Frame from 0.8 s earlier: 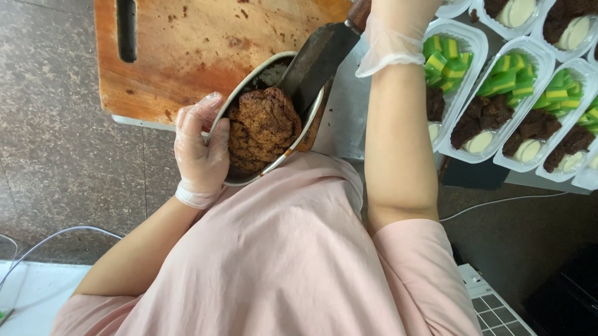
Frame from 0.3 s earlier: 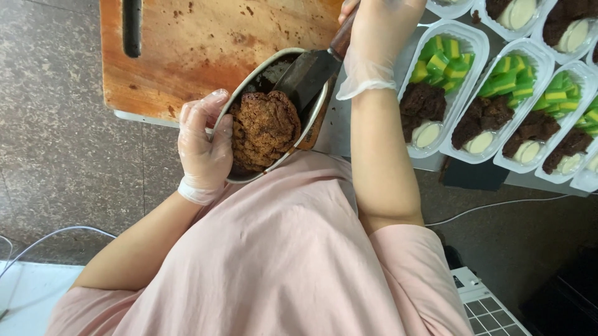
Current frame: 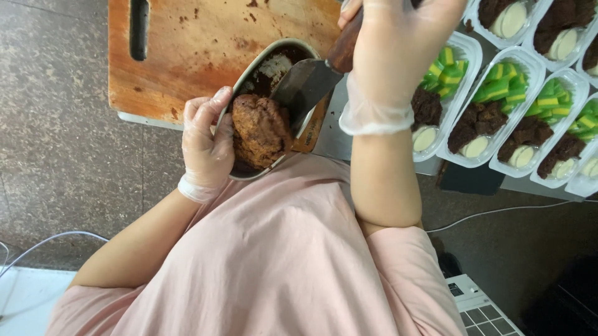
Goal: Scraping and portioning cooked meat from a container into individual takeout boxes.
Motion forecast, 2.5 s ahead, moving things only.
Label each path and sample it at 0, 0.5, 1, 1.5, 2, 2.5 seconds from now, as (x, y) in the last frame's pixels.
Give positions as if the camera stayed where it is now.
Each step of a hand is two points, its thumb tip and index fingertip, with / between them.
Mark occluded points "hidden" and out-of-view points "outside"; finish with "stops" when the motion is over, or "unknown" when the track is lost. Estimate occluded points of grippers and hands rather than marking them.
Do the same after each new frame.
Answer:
oval metal pan of brown food: (269, 110) (265, 103) (276, 73) (273, 98) (282, 115) (282, 114)
large knife with wooden handle: (320, 75) (442, 85) (471, 83) (490, 82) (427, 126) (327, 143)
left hand: (227, 116)/(228, 91) (232, 80)/(245, 58) (260, 151)/(243, 102) (271, 148)/(278, 136) (315, 166)/(312, 107) (309, 162)/(305, 121)
right hand: outside (596, 75)/(593, 68) unknown

